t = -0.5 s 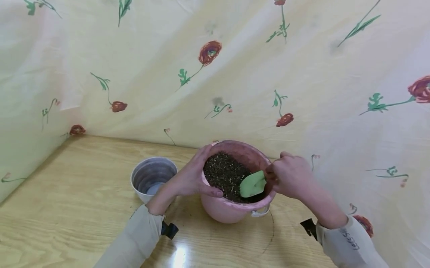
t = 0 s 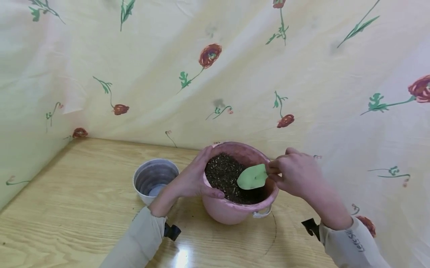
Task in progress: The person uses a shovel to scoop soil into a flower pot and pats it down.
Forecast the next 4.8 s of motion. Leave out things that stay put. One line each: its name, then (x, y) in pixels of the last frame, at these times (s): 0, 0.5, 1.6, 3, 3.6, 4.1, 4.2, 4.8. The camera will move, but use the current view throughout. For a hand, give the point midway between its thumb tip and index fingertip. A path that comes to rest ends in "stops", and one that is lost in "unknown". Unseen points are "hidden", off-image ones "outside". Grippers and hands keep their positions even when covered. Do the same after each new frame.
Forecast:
green hand shovel with wooden handle: (265, 173) (259, 175) (243, 177) (237, 180) (239, 179) (245, 176) (248, 175) (255, 173)
right hand: (279, 178) (275, 180) (254, 178) (248, 181) (248, 180) (255, 177) (257, 176) (267, 176)

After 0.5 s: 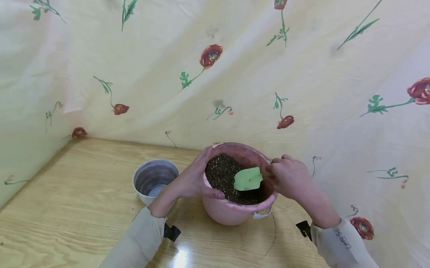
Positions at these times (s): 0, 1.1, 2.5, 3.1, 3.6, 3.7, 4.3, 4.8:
green hand shovel with wooden handle: (259, 176) (243, 178) (238, 181) (239, 179) (245, 177) (248, 175) (256, 174) (254, 176)
right hand: (276, 180) (254, 178) (248, 181) (248, 181) (256, 177) (258, 177) (267, 177) (270, 177)

